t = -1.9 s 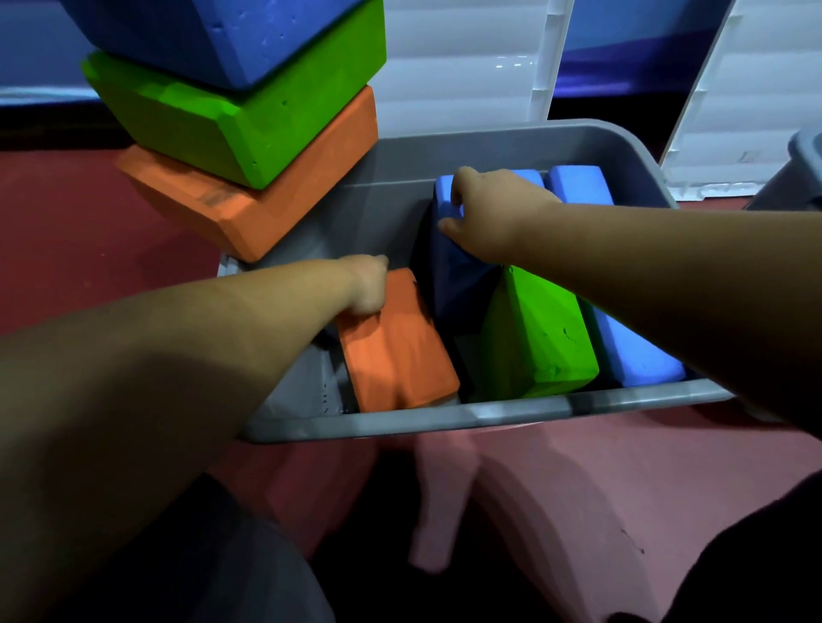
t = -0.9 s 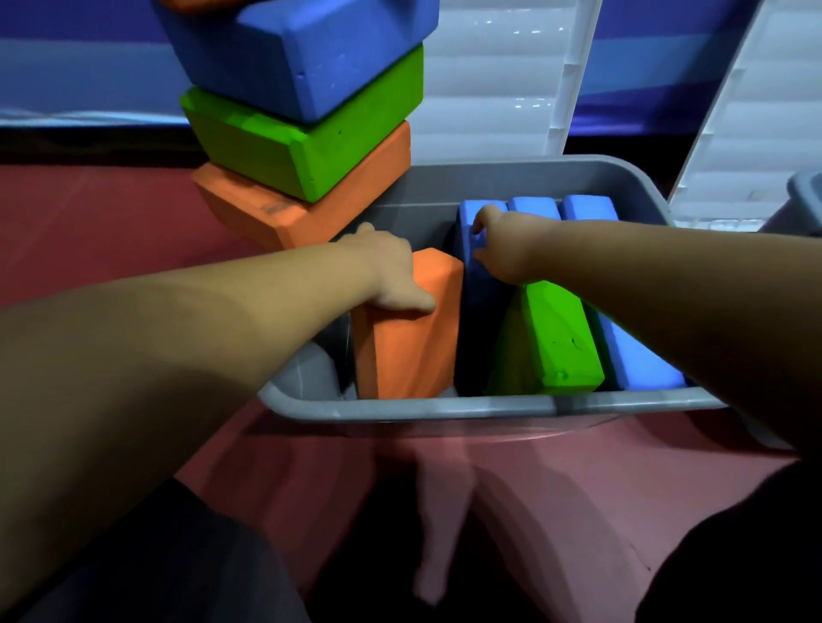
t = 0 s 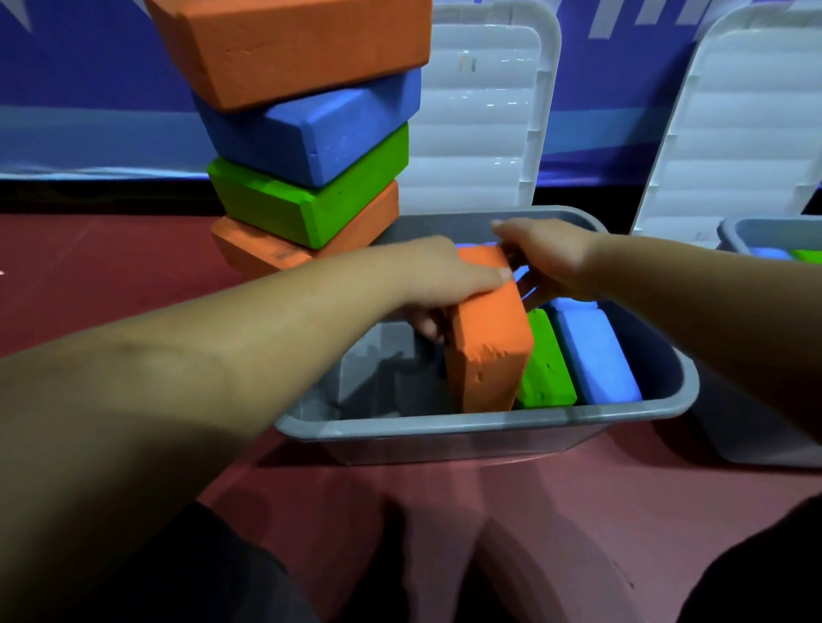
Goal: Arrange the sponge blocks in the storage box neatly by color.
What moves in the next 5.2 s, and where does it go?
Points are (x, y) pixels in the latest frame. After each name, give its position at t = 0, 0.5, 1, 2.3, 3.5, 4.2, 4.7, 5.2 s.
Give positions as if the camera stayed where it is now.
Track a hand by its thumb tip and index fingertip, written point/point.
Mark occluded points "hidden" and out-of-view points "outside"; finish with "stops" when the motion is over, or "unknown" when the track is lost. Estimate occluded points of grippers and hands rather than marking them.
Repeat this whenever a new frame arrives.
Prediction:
orange sponge block: (488, 328) (486, 362) stops
orange sponge block: (308, 247) (308, 247) (308, 247) (308, 247) (308, 247) (308, 247) (291, 255) (296, 242)
green sponge block: (311, 193) (311, 193) (311, 193) (311, 193) (311, 193) (311, 193) (300, 161) (330, 139)
blue sponge block: (311, 128) (311, 128) (311, 128) (325, 129) (521, 292) stops
orange sponge block: (295, 45) (295, 45) (295, 45) (304, 2) (562, 194) stops
left hand: (507, 276)/(464, 299) (479, 343)/(445, 308) (459, 318)/(443, 314) (330, 152)/(277, 161) (481, 311)/(477, 306) (298, 175)/(307, 175) (247, 187)/(232, 175) (276, 212)/(222, 214)
right hand: (492, 237)/(485, 276) (489, 323)/(489, 308) (479, 289)/(495, 299) (423, 98)/(413, 68) (680, 192)/(660, 188) (423, 174)/(410, 185) (303, 182)/(331, 234) (358, 139)/(372, 183)

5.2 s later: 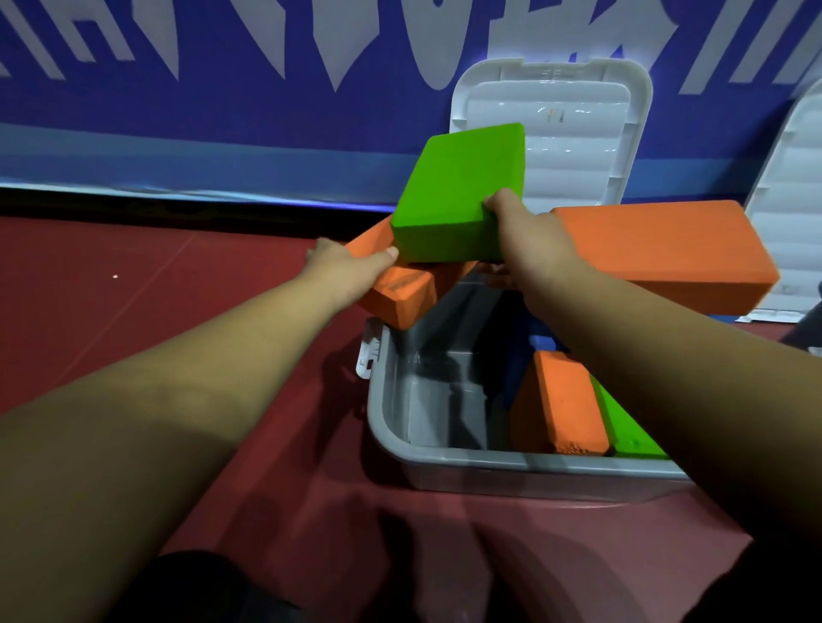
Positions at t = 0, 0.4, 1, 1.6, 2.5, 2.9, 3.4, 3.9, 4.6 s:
orange sponge block: (405, 276) (418, 255) (472, 361) (520, 402) stops
green sponge block: (462, 193) (524, 187) (529, 210) (527, 259) (533, 300) (535, 293) (529, 313) (539, 314) (539, 314)
orange sponge block: (661, 254) (661, 254) (661, 254) (661, 254) (661, 254) (661, 254) (661, 254) (654, 262) (549, 237)
left hand: (394, 250)/(340, 246) (410, 266)/(383, 266) (496, 309)/(427, 270) (513, 408)/(505, 383) (525, 280)/(499, 324) (516, 272)/(494, 304) (510, 328)/(480, 347) (512, 289)/(512, 293) (483, 254)/(462, 256)
right hand: (489, 194)/(489, 231) (587, 170)/(586, 198) (553, 158)/(579, 171) (523, 169)/(545, 169) (533, 257)/(518, 257) (570, 239)/(544, 235) (589, 234)/(560, 237) (660, 223)/(656, 216) (612, 200)/(611, 196)

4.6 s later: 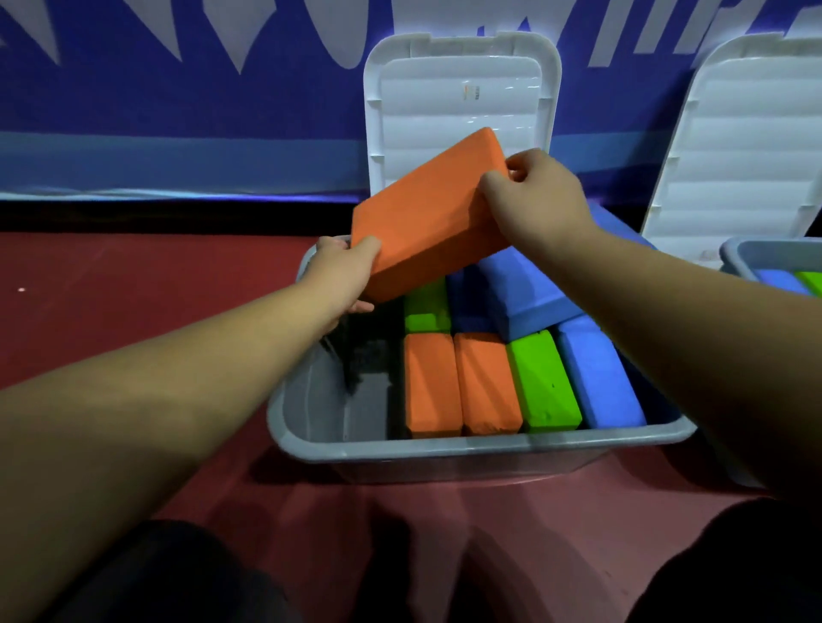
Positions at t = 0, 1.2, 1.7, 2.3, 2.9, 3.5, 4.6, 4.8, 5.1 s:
blue sponge block: (546, 280) (546, 280) (546, 280) (550, 271) (420, 306) (398, 314) (376, 388) stops
orange sponge block: (433, 216) (380, 320) (381, 322) (380, 300) stops
left hand: (379, 238)/(367, 242) (376, 287)/(372, 302) (366, 300)/(362, 285) (491, 274)/(485, 293) (327, 274)/(319, 322) (347, 305)/(353, 325) (375, 342)/(359, 352) (378, 345)/(354, 354) (375, 345)/(348, 345)
right hand: (491, 173)/(500, 170) (414, 318)/(377, 287) (434, 286)/(416, 284) (592, 219)/(629, 232) (455, 229)/(453, 253) (421, 208)/(402, 236) (379, 341)/(417, 335) (377, 343)/(413, 334) (391, 334)/(419, 336)

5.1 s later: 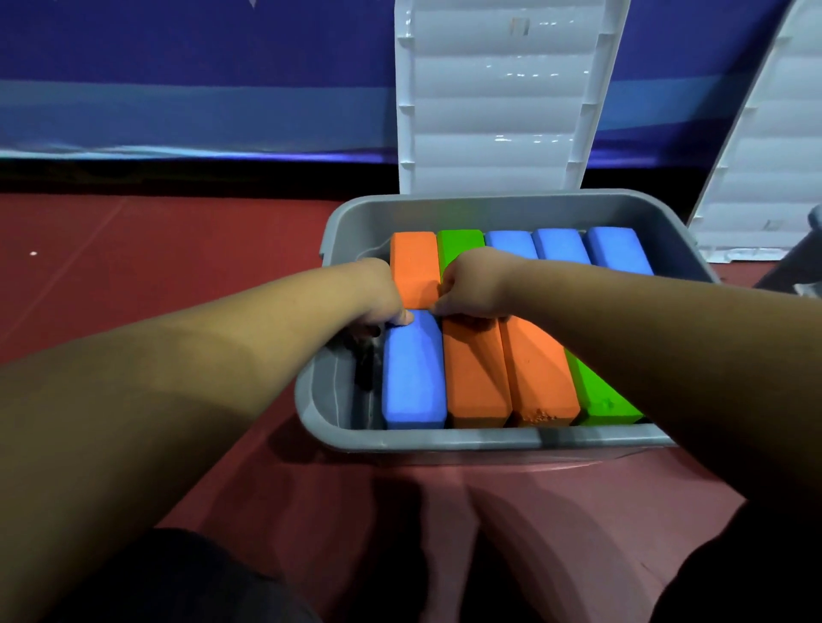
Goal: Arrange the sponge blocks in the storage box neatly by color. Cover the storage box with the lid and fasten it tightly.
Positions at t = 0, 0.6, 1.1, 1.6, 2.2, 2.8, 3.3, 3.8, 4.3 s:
white plastic box lid: (503, 90) (503, 90) (503, 90) (503, 90) (490, 70) (535, 29) (531, 128) (512, 259) (522, 250)
left hand: (412, 317)/(382, 316) (431, 202)/(436, 212) (556, 22)/(562, 45) outside/(437, 1) outside (401, 63)/(420, 40) (559, 62)/(558, 91) (623, 378)/(631, 395) (290, 310)/(248, 298)
right hand: (431, 305)/(461, 308) (513, 190)/(513, 209) (678, 32)/(667, 60) outside outside outside (758, 94)/(730, 71) (739, 278)/(686, 264) (503, 278)/(488, 275)

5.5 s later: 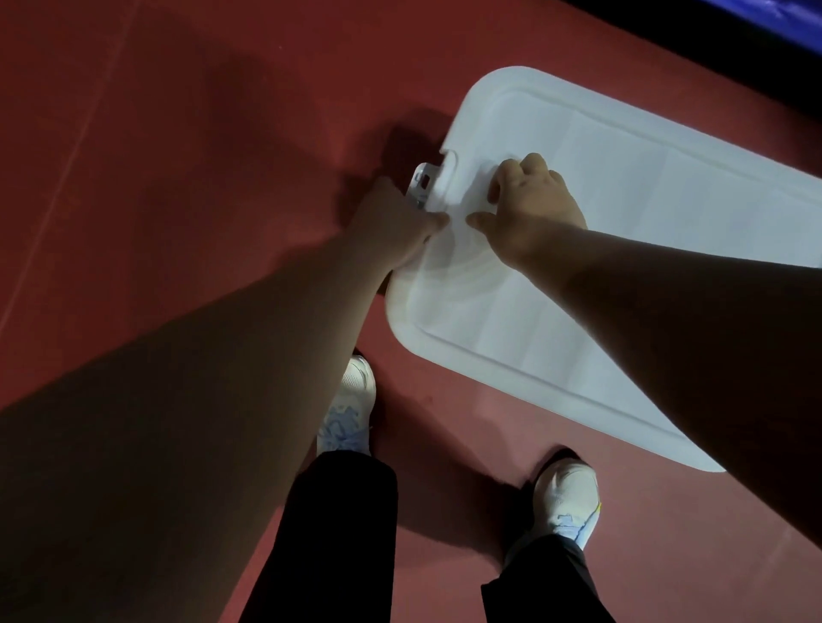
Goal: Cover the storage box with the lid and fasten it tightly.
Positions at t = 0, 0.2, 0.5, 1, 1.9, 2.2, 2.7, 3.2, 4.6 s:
white plastic box lid: (629, 263) (627, 264) (635, 273) (597, 267) (556, 252) (547, 243) (527, 208) stops
left hand: (450, 219)/(400, 199) (440, 223)/(420, 217) (417, 219)/(421, 210) (710, 348)/(710, 240) (672, 360)/(725, 249) (668, 353)/(728, 247) (821, 330)/(796, 295) outside outside
right hand: (474, 209)/(499, 185) (490, 207)/(494, 195) (561, 219)/(539, 209) (787, 330)/outside (782, 340)/(754, 359) (796, 343)/(764, 348) outside outside outside

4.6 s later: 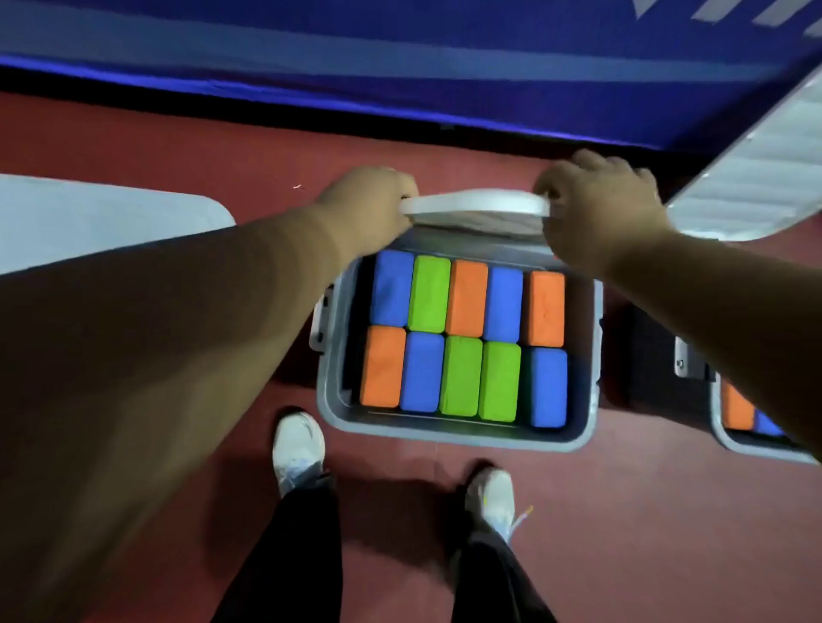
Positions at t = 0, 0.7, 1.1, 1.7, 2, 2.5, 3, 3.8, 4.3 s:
white plastic box lid: (482, 212) (476, 318) (476, 323) (454, 326) (450, 339) (447, 339) (463, 335) (483, 337) (484, 339)
left hand: (404, 224)/(405, 211) (514, 417)/(518, 400) (386, 341)/(384, 321) (337, 365)/(318, 344) (331, 393)/(318, 355) (347, 341)/(308, 323) (332, 338)/(324, 333) (564, 372)/(568, 289) (559, 372)/(568, 291)
right hand: (547, 218)/(537, 192) (561, 423)/(540, 407) (490, 376)/(494, 380) (357, 300)/(358, 298) (361, 327)/(362, 323) (368, 330)/(363, 323) (375, 329)/(368, 336) (595, 347)/(603, 363) (594, 362)/(593, 350)

